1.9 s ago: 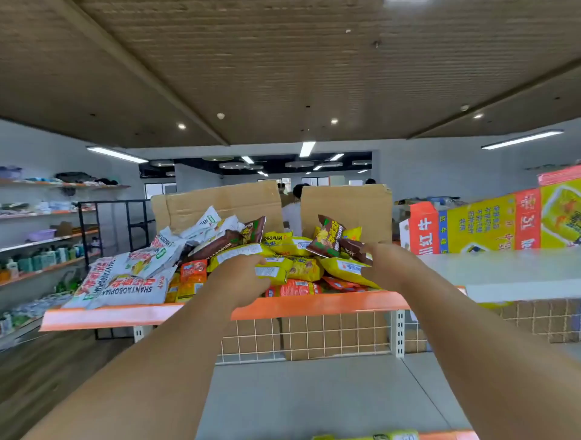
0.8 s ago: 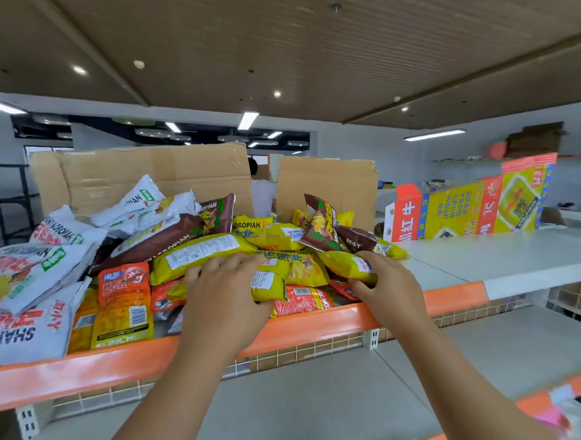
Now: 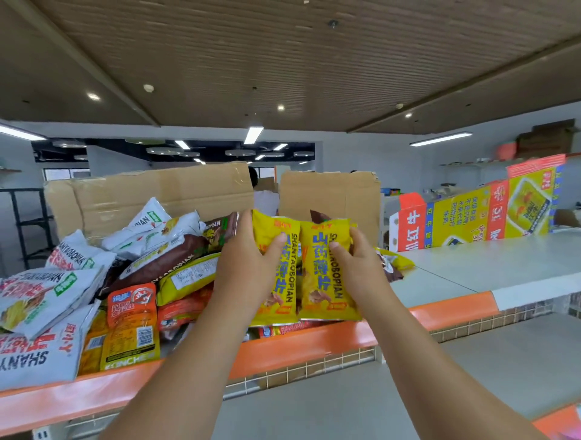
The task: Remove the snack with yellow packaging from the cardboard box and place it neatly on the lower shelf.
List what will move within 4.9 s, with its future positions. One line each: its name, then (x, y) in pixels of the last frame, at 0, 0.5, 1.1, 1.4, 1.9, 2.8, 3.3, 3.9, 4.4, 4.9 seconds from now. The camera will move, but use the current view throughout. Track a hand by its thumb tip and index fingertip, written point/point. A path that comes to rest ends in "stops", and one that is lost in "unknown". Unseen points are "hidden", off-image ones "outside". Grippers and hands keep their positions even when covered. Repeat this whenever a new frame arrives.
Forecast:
yellow snack bag: (274, 269) (272, 274) (280, 265) (326, 256) (553, 274) outside (542, 359) (528, 364) (570, 346) (576, 344)
yellow snack bag: (328, 269) (318, 272) (327, 262) (379, 257) outside outside outside (566, 357) outside outside
left hand: (283, 231)/(261, 213) (299, 281)/(273, 237) (299, 269)/(273, 220) (349, 262)/(321, 210) outside/(544, 222) outside (554, 359)/(522, 330) (557, 372)/(526, 350) outside/(565, 330) outside/(564, 330)
right hand: (333, 241)/(333, 234) (298, 274)/(318, 235) (320, 262)/(330, 224) (370, 256)/(384, 215) outside outside (575, 350)/(564, 333) (571, 373)/(546, 353) outside/(577, 329) outside/(577, 325)

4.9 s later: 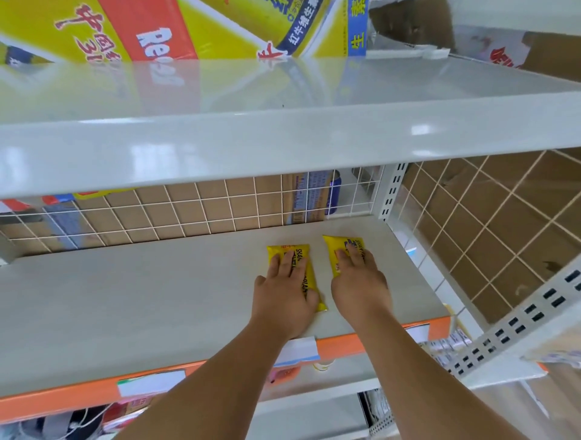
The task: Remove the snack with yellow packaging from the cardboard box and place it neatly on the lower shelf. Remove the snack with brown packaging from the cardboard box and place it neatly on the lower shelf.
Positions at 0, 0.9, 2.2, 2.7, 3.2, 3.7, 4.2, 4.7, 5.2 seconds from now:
yellow snack bag: (295, 277) (193, 269) (176, 261) (167, 263) stops
yellow snack bag: (348, 265) (236, 262) (225, 253) (221, 252) (223, 246) stops
left hand: (311, 285)/(302, 252) (192, 278)/(193, 249) (171, 267)/(174, 240) (168, 282)/(159, 245) (121, 326)/(117, 278) unknown
right hand: (340, 273)/(342, 245) (213, 271)/(223, 243) (207, 263)/(214, 235) (193, 263)/(211, 230) (172, 304)/(196, 263) unknown

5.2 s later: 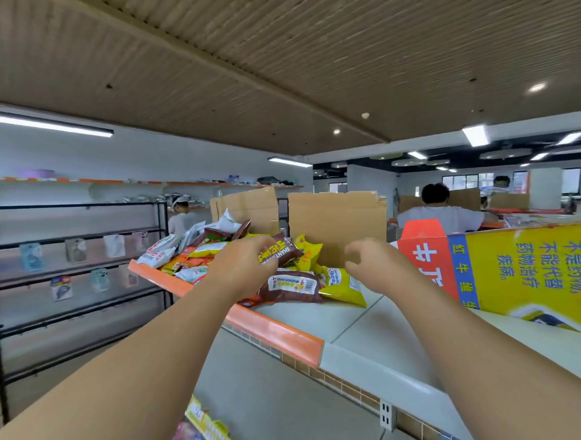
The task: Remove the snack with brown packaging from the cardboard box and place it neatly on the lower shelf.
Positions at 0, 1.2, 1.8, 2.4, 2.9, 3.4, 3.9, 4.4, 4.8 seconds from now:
brown snack bag: (277, 253) (277, 256) (277, 225) (405, 258) outside outside outside outside outside
brown snack bag: (290, 287) (280, 284) (295, 247) (522, 298) hidden outside outside outside outside
left hand: (275, 256)/(275, 240) (278, 265)/(288, 241) (282, 225)/(284, 202) (412, 255)/(416, 208) outside outside outside outside outside
right hand: (350, 262)/(346, 254) (285, 298)/(291, 283) (310, 252)/(313, 244) (519, 291)/(564, 302) unknown

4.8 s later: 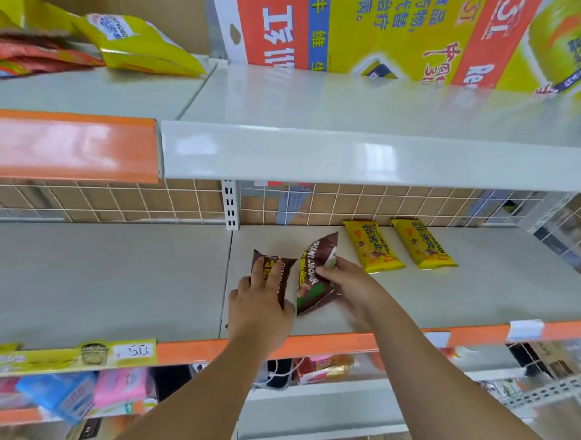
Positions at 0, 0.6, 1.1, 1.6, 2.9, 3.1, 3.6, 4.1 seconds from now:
brown snack bag: (271, 283) (262, 284) (254, 284) (249, 256) (249, 245) stops
brown snack bag: (317, 273) (324, 283) (321, 279) (310, 254) (306, 244) (314, 244) (312, 245) (318, 245)
left hand: (287, 296)/(278, 258) (286, 299)/(274, 262) (295, 294)/(281, 259) (282, 262)/(276, 237) (275, 249)/(274, 225) (272, 248)/(272, 224) (276, 250)/(272, 225) (298, 261)/(284, 229)
right hand: (314, 274)/(311, 268) (300, 290)/(312, 261) (300, 291)/(307, 258) (291, 264)/(298, 238) (291, 252)/(296, 228) (299, 252)/(304, 227) (299, 254)/(301, 229) (300, 257)/(308, 226)

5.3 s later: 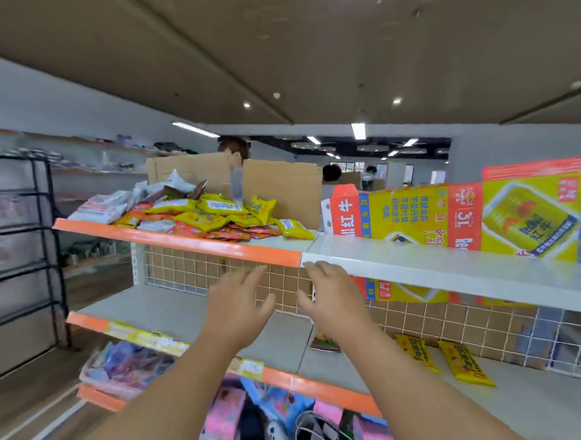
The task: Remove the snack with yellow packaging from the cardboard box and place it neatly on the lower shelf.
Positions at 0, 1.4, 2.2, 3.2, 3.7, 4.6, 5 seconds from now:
yellow snack bag: (261, 210) (261, 210) (275, 207) (277, 227) stops
yellow snack bag: (292, 229) (292, 229) (292, 229) (315, 228) (318, 229) (309, 222) (320, 225)
left hand: (271, 294)/(263, 269) (278, 207)/(270, 191) (286, 217)/(278, 217) (286, 222)/(288, 214) stops
right hand: (300, 291)/(307, 266) (319, 202)/(322, 197) (285, 230)/(286, 215) (328, 191)/(322, 184) (308, 226)/(311, 215) (301, 218)/(308, 215) (318, 216)/(324, 212)

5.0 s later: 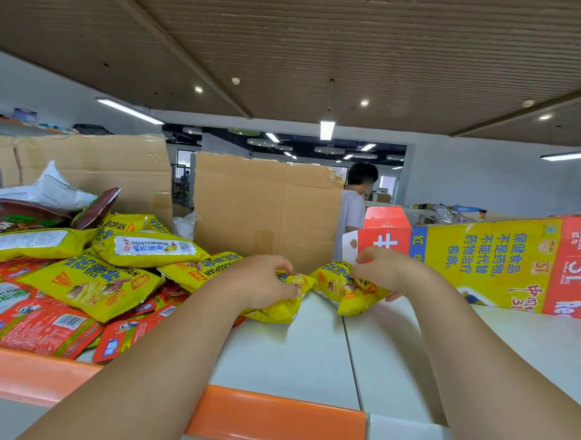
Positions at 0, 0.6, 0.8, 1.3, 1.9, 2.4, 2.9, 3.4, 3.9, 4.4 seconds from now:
yellow snack bag: (277, 298) (303, 304) (302, 308) (287, 325) (291, 324) (385, 313) outside outside outside outside
yellow snack bag: (350, 288) (372, 301) (373, 302) (362, 318) (355, 319) (481, 340) outside outside outside outside
left hand: (299, 288)/(295, 270) (290, 302)/(329, 283) (287, 275)/(316, 278) (320, 319)/(329, 284) (320, 317)/(315, 281) (404, 291)/(401, 297) outside outside outside outside
right hand: (351, 273)/(354, 261) (348, 294)/(347, 269) (349, 289)/(355, 274) (321, 306)/(326, 276) (340, 323)/(341, 279) (489, 334)/(457, 302) outside unknown

